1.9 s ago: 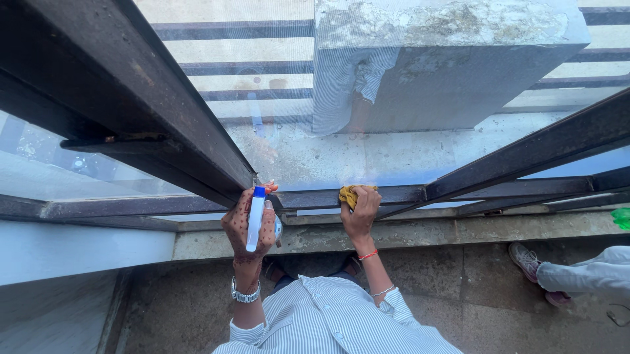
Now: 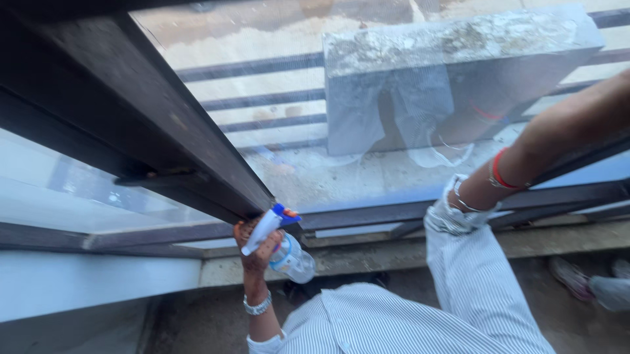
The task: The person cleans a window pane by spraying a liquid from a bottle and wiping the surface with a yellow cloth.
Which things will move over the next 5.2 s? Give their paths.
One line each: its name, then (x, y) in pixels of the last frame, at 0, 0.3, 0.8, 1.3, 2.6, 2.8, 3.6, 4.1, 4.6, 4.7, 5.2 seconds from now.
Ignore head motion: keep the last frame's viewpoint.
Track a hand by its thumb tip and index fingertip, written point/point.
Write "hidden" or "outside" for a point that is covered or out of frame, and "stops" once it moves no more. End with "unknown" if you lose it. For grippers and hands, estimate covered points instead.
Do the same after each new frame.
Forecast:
clear spray bottle with white and blue trigger: (280, 248) (273, 239) (280, 236) (291, 259) (274, 293) (287, 286) (303, 279) (292, 245) (295, 233) (294, 232) (299, 229)
yellow cloth: hidden (629, 38) (343, 18) (278, 173) (424, 172) (448, 150) (394, 186) (467, 137) (391, 182) (382, 187) (386, 187)
left hand: (277, 229)/(270, 211) (267, 224)/(266, 207) (269, 222)/(266, 205) (276, 231)/(275, 220) (242, 273)/(243, 264) (260, 271)/(268, 261) (290, 271)/(287, 258) (290, 231)/(285, 218) (286, 214)/(283, 202) (285, 215)/(283, 202) (280, 211)/(279, 198)

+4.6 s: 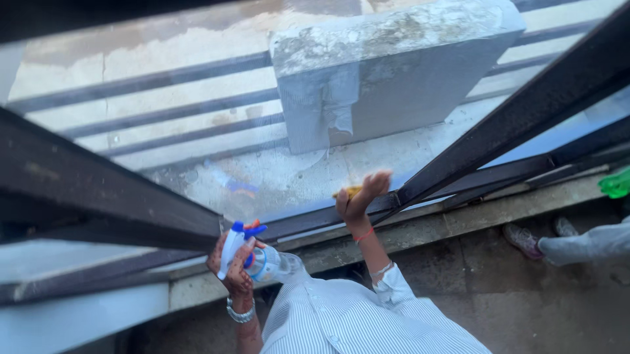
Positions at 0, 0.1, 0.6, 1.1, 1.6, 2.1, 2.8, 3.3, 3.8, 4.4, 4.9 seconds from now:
yellow cloth: (352, 192) (347, 196) (350, 196) (362, 196) (324, 272) (321, 307) (481, 233) (488, 131) (386, 177) (384, 191) (409, 176)
left hand: (249, 241)/(245, 228) (248, 241)/(245, 228) (243, 238)/(240, 224) (245, 242)/(247, 233) (243, 248)/(242, 235) (249, 249)/(252, 237) (252, 248)/(253, 233) stops
right hand: (346, 188)/(372, 174) (340, 193)/(360, 180) (347, 195)/(357, 188) (361, 189)/(360, 190) (313, 249)/(323, 249) (324, 309)/(313, 303) (434, 239)/(498, 250) (425, 160)/(488, 126) (347, 209)/(384, 171) (369, 218)/(381, 188) (370, 194)/(413, 169)

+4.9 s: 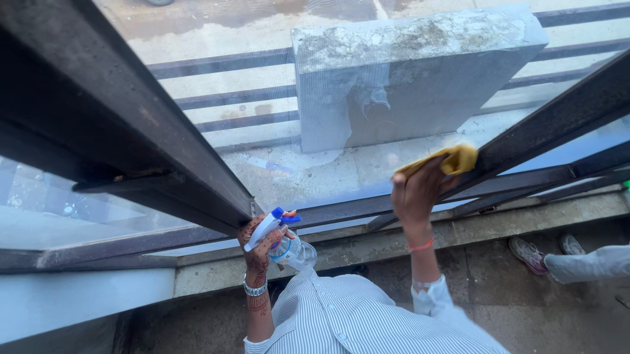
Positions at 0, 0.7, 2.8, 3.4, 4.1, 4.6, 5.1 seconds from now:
clear spray bottle with white and blue trigger: (282, 244) (273, 245) (271, 238) (272, 240) (280, 233) stops
yellow cloth: (441, 160) (371, 85) hidden (502, 134) (402, 183) stops
left hand: (283, 229)/(283, 213) (273, 234)/(271, 218) (269, 228)/(264, 212) (272, 231)/(266, 213) (280, 228)/(273, 210) stops
right hand: (400, 177)/(444, 154) (302, 155)/(324, 94) unknown

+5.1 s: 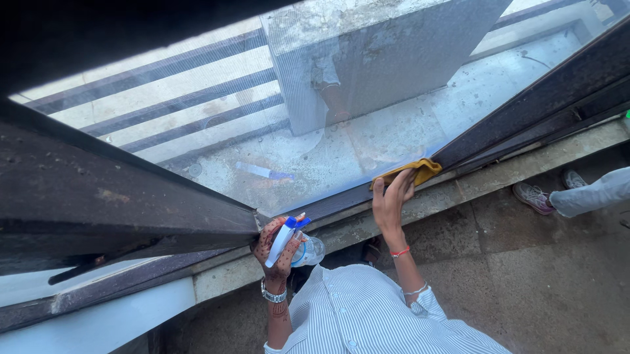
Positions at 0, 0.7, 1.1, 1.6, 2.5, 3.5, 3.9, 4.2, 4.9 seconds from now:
clear spray bottle with white and blue trigger: (294, 247) (295, 248) (298, 251) (296, 253) (295, 257) stops
yellow cloth: (411, 172) (346, 192) (404, 156) (343, 201) (337, 184) (359, 192) (436, 135) (362, 184) (374, 163)
right hand: (379, 181)/(412, 165) (325, 224)/(344, 187) (371, 205)/(399, 155) (333, 226)/(349, 194) (307, 223)/(325, 181) (333, 217)/(343, 194) (375, 175)/(413, 144) (331, 210)/(345, 182) (332, 197)/(358, 160)

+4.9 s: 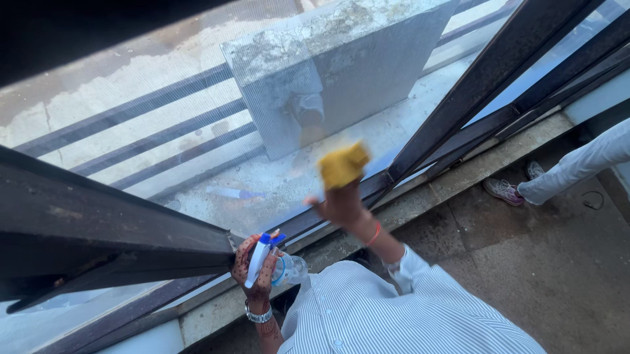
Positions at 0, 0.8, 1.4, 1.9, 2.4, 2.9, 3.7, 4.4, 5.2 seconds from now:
clear spray bottle with white and blue trigger: (275, 265) (276, 264) (276, 264) (277, 267) (277, 265) (271, 273) (306, 266) (315, 264) (309, 256)
yellow cloth: (343, 164) (302, 204) (379, 180) (295, 229) (375, 187) (297, 222) (304, 220) (317, 215) (316, 215)
left hand: (273, 252)/(262, 237) (274, 252)/(262, 237) (274, 253)/(262, 237) (274, 254)/(260, 237) (276, 253)/(263, 237) (273, 257)/(263, 232) (324, 258)/(304, 229) (333, 239)/(310, 216) (328, 232)/(304, 214)
right hand: (308, 201)/(327, 163) (286, 224)/(286, 201) (357, 206)/(381, 179) (301, 248)/(297, 229) (367, 192)/(372, 183) (307, 230)/(301, 222) (317, 232)/(309, 213) (332, 291)/(322, 242) (314, 278)/(317, 225)

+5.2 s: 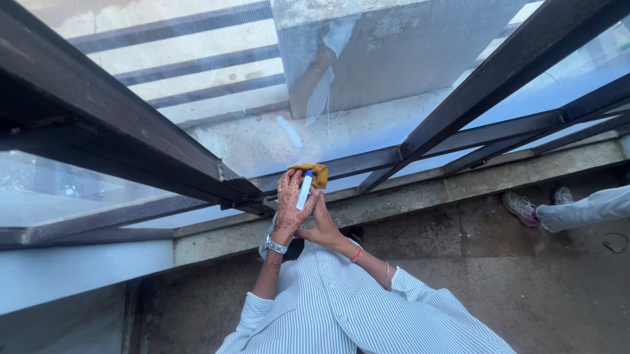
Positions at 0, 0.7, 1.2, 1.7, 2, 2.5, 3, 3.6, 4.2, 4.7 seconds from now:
clear spray bottle with white and blue trigger: (293, 211) (313, 223) (328, 215) (351, 211) (354, 206) (352, 219) (337, 224) (344, 223) stops
yellow cloth: (311, 175) (318, 168) (310, 173) (296, 179) (293, 179) (287, 180) (290, 181) stops
left hand: (319, 194)/(300, 171) (309, 212)/(314, 181) (306, 191)/(306, 172) (291, 193)/(287, 177) (289, 192)/(284, 178) (284, 194)/(277, 179) (286, 194)/(278, 180) stops
right hand: (293, 233)/(309, 185) (317, 217)/(320, 184) (333, 193)/(329, 181) (351, 192)/(349, 177) (345, 187)/(351, 162) (337, 202)/(337, 192) (323, 217)/(326, 203) (327, 209)/(332, 190) (334, 202)/(338, 188) (330, 204)/(333, 193)

